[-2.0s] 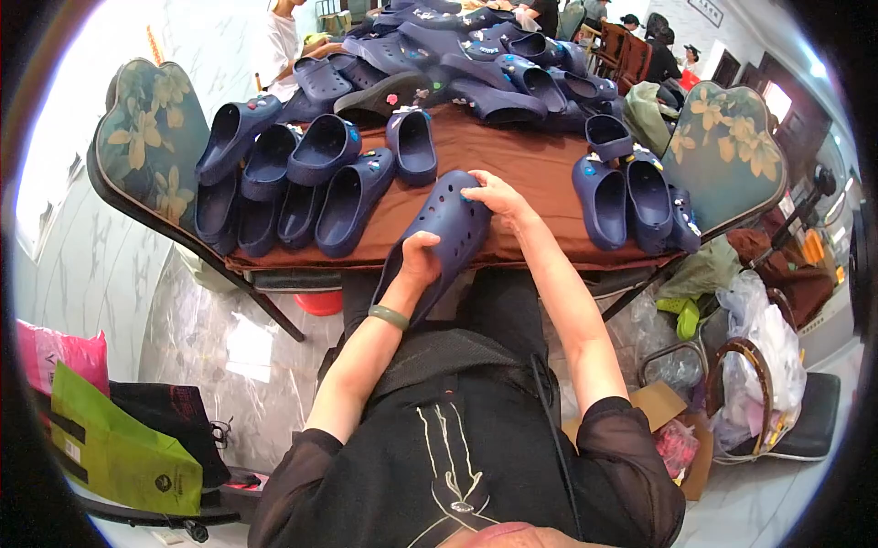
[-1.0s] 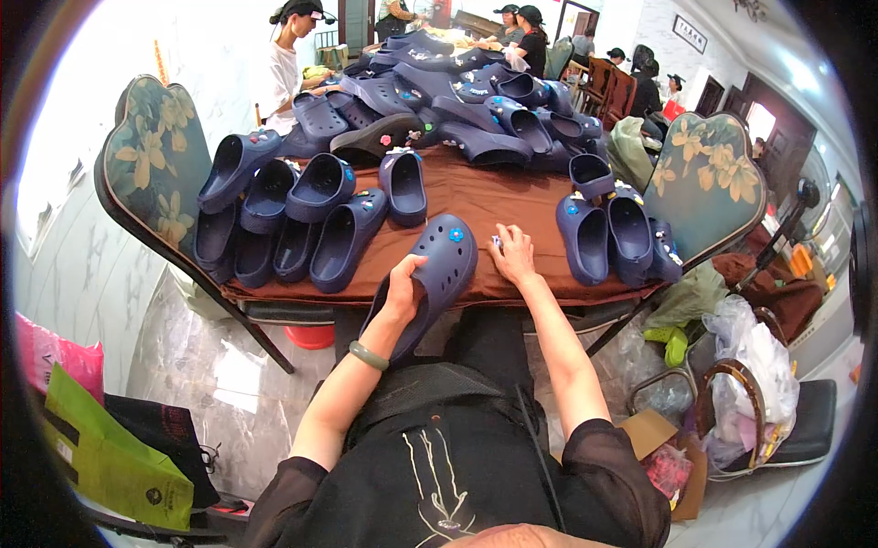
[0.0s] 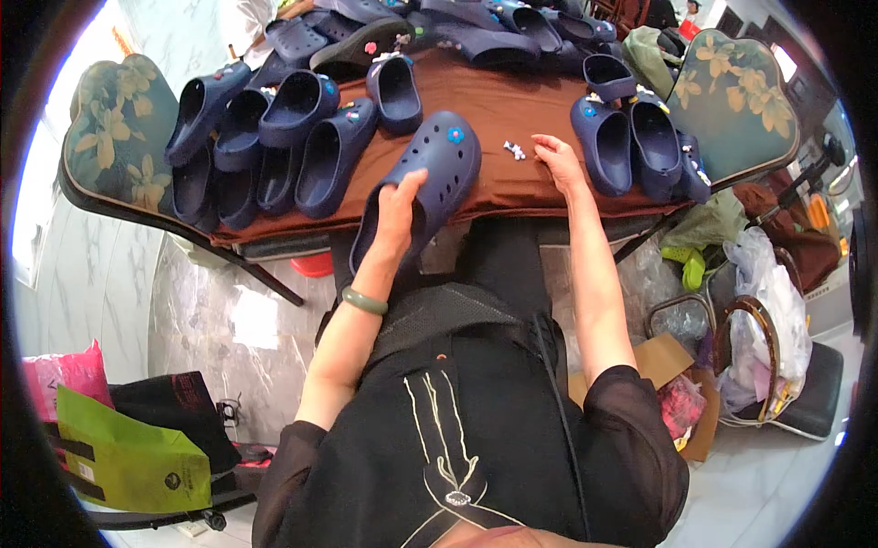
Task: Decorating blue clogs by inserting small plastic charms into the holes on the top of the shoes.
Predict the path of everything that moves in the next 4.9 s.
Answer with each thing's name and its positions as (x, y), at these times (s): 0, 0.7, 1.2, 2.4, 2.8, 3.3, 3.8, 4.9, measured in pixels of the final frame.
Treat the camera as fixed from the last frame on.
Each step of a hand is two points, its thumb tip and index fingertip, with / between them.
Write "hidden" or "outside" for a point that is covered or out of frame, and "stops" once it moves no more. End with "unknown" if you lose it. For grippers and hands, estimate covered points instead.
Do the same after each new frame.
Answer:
navy clog with blue and white charms: (428, 185) (411, 195) (401, 204) (422, 194) (422, 182) (416, 185) (410, 184) (411, 173)
small white charm: hidden (449, 142) hidden (416, 156) (411, 145) (406, 154) (407, 151) (411, 139)
white and blue astronaut charm: (514, 149) (514, 149) (514, 149) (509, 148) (454, 162) (446, 181) (445, 180) hidden
left hand: (421, 176)/(429, 171) (423, 184)/(425, 168) (425, 188)/(426, 174) (422, 178)/(432, 169) (414, 160)/(430, 162) (420, 166)/(429, 168) (439, 183)/(439, 176) (445, 167)/(449, 164)
right hand: (533, 146)/(530, 136) (453, 149)/(450, 139) (416, 156)/(416, 151) (505, 149)/(510, 142) (460, 165)/(460, 160) (449, 182)/(454, 174) (456, 199)/(447, 178) (454, 158)/(450, 176)

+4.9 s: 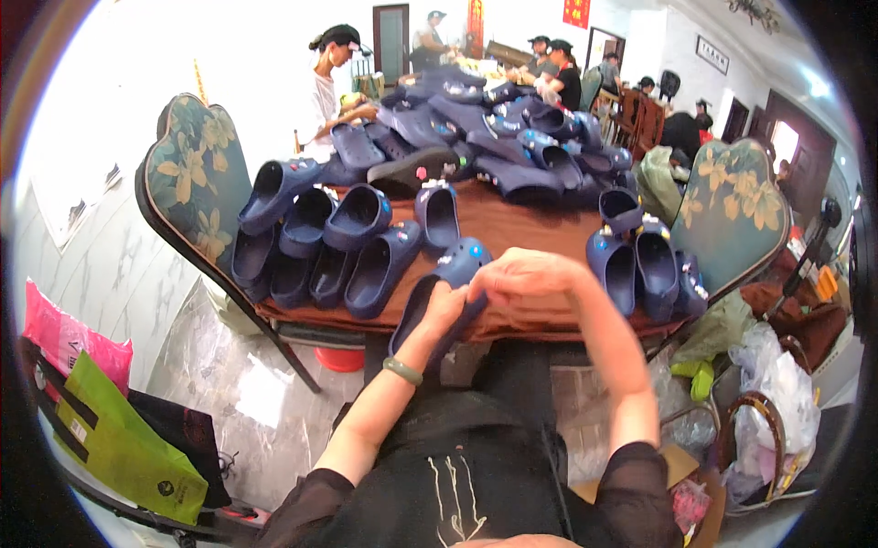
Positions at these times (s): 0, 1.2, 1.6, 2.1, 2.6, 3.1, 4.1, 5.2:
navy clog with blue and white charms: (442, 290) (473, 284) (509, 303) (448, 231) (410, 193) (419, 202) stops
navy clog with rocket and green charms: (620, 210) (620, 210) (620, 210) (620, 210) (620, 210) (613, 198) (476, 283) (469, 276)
navy clog with white and yellow charms: (656, 271) (656, 271) (656, 271) (656, 271) (656, 271) (656, 271) (651, 253) (569, 223)
blue flower charm: (475, 251) (498, 234) (509, 235) (448, 169) hidden hidden hidden hidden
small white charm: (444, 260) (478, 253) (501, 262) (425, 182) hidden hidden hidden hidden
white and blue astronaut charm: hidden (507, 282) (535, 276) (470, 197) hidden hidden hidden hidden
left hand: (471, 288)/(474, 285) (509, 287)/(510, 288) (475, 307)/(438, 265) (438, 276)/(442, 257) (405, 209)/(400, 206) (433, 246)/(406, 237) (423, 298)/(429, 282) (419, 290)/(419, 289)
right hand: (481, 283)/(476, 297) (491, 306)/(514, 274) (534, 302)/(535, 280) (495, 294)/(501, 272) (563, 264)/(566, 251) (619, 216)/(621, 211) (645, 311)/(651, 292) (556, 251)/(561, 241)

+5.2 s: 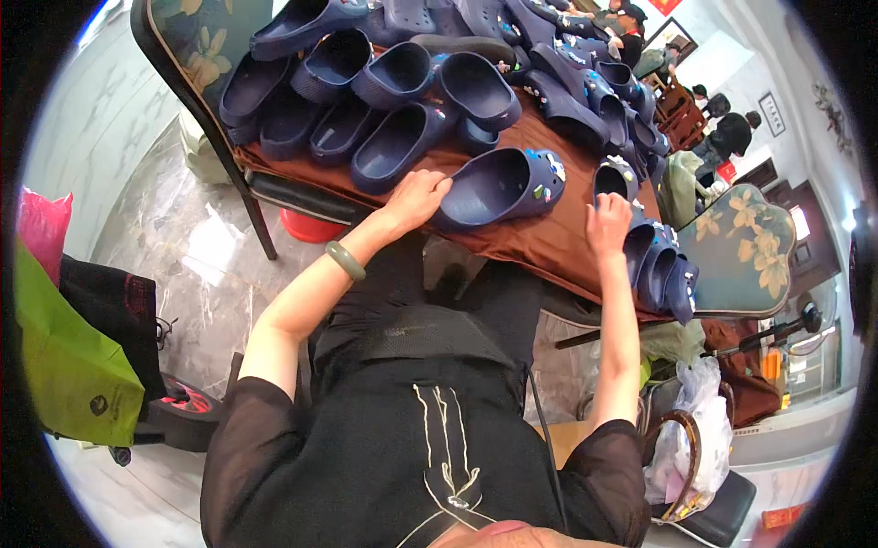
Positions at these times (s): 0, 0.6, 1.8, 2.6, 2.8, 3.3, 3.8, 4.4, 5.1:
navy clog with rocket and green charms: (501, 188) (498, 188) (467, 217) (470, 210) (475, 212) (473, 205) (479, 210) (476, 202) (475, 203)
white rocket charm: (556, 164) (557, 165) (523, 173) (560, 194) stops
green charm: (538, 192) (539, 192) (491, 220) (492, 216) (495, 215) (504, 208) (502, 209) (504, 196) hidden
bright blue charm: (531, 155) (533, 154) (493, 173) (488, 170) (490, 170) (495, 162) (492, 165) (491, 158) (496, 155)
small round blue and pink charm: (547, 195) (549, 194) (514, 220) (515, 213) (520, 211) (532, 176) (552, 188) (573, 202) (573, 202)
left hand: (444, 181)/(442, 179) (408, 230)/(397, 242) (501, 203)/(501, 204) (497, 202)/(501, 194) (501, 202)/(505, 195) (508, 191)/(508, 191) (507, 190)/(504, 192) (503, 183)/(506, 184) (510, 186)/(509, 182)
right hand: (590, 205)/(601, 199) (500, 266)/(504, 266) (518, 170)/(526, 171) (513, 227)/(517, 203) (512, 213)/(515, 200) (532, 172)/(532, 169) (537, 171)/(531, 162) (501, 203)/(510, 185) (516, 154)/(520, 157)

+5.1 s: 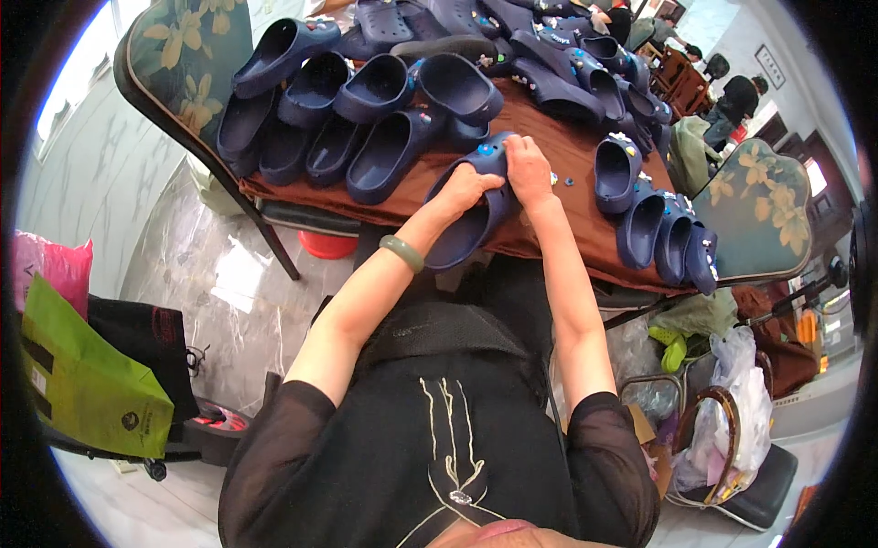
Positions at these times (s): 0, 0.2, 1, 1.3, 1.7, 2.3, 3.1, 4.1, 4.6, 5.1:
navy clog with rocket and green charms: (473, 200) (480, 207) (474, 202) (472, 204) (473, 205) (478, 197) (466, 211) stops
white rocket charm: (553, 178) (553, 178) (553, 178) (553, 178) (553, 178) (548, 165) (542, 149) (513, 173) stops
bright blue charm: (486, 149) (493, 158) (498, 157) hidden hidden hidden hidden hidden (570, 180) (570, 180)
left hand: (502, 177)/(502, 174) (500, 172)/(501, 175) (496, 176)/(497, 170) (492, 176)/(493, 172) (487, 184)/(489, 170) (490, 172)/(495, 172) (471, 185)/(484, 189) (481, 198)/(492, 195) stops
right hand: (505, 146)/(510, 148) (499, 146)/(504, 147) (499, 117)/(487, 89) (466, 124)/(468, 105) (488, 164)/(481, 151) (546, 143)/(549, 141) (542, 161)/(543, 151) (516, 173)/(518, 165) (517, 173)/(514, 151) (513, 174)/(518, 164)

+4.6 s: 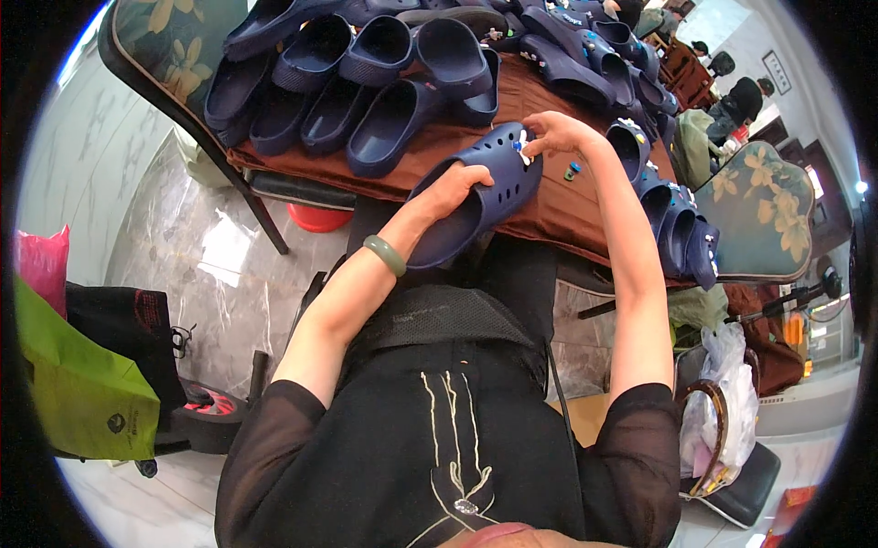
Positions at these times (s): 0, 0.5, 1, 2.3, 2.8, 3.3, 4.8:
navy clog with rocket and green charms: (477, 192) (476, 189) (481, 183) (476, 176) (470, 176) (462, 186) (471, 160)
white rocket charm: (523, 148) (524, 150) (531, 143) (540, 143) (532, 129) hidden (527, 124)
green charm: (568, 175) (568, 175) (568, 175) hidden hidden hidden (494, 168)
bright blue charm: (575, 167) (575, 167) hidden (561, 171) (531, 140) hidden (488, 123)
left hand: (489, 177)/(499, 174) (485, 173)/(499, 169) (486, 152)/(492, 155) (490, 146)/(504, 157) (497, 180)/(505, 153) (493, 181)/(502, 156) (489, 168)/(484, 174)
right hand: (527, 152)/(524, 128) (522, 153)/(527, 142) (568, 148)/(568, 143) (557, 173)/(559, 166) (537, 146)/(542, 136) (501, 139)/(501, 134) (500, 180)/(503, 171)

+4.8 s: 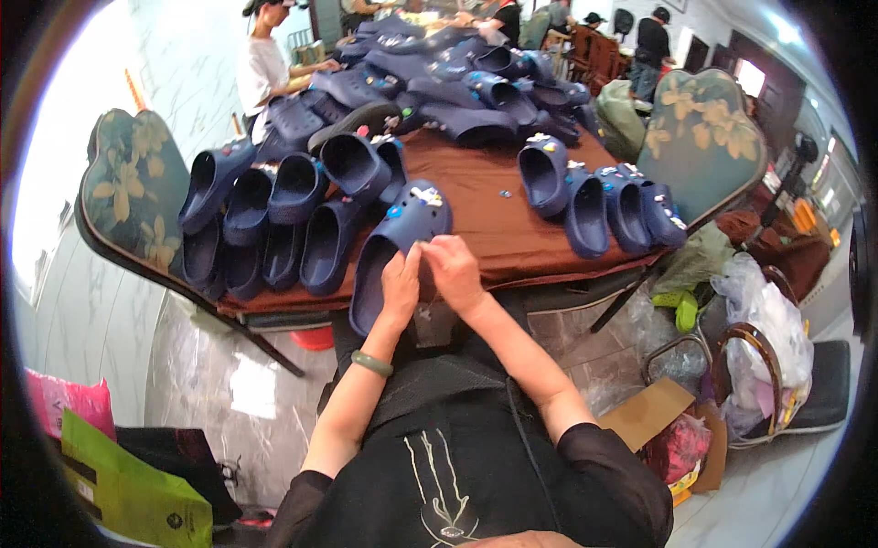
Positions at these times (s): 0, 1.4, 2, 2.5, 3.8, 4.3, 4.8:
navy clog with rocket and green charms: (401, 247) (405, 261) (401, 260) (401, 261) (401, 260) (432, 262) (398, 174)
white rocket charm: (428, 196) (439, 210) (438, 206) (438, 209) (439, 205) (509, 270) (439, 168)
green charm: (418, 245) (423, 258) (423, 253) (428, 259) (426, 258) (436, 287) (351, 188)
bright blue charm: (395, 212) (403, 219) (403, 215) (405, 218) (405, 216) (475, 236) (406, 136)
small round blue and pink charm: (505, 193) (499, 207) (450, 226) (437, 240) (436, 248) (451, 300) (372, 202)
left hand: (416, 247)/(418, 253) (419, 246)/(425, 245) (416, 234)/(424, 241) (430, 242)/(433, 239) (439, 263)/(435, 248) (429, 300)/(426, 283) (351, 196)/(334, 186)
right hand: (429, 253)/(427, 245) (497, 210)/(501, 206) (458, 220)/(454, 223) (445, 235)/(446, 232) (469, 243)/(465, 227) (518, 273)/(512, 233) (446, 175)/(474, 140)

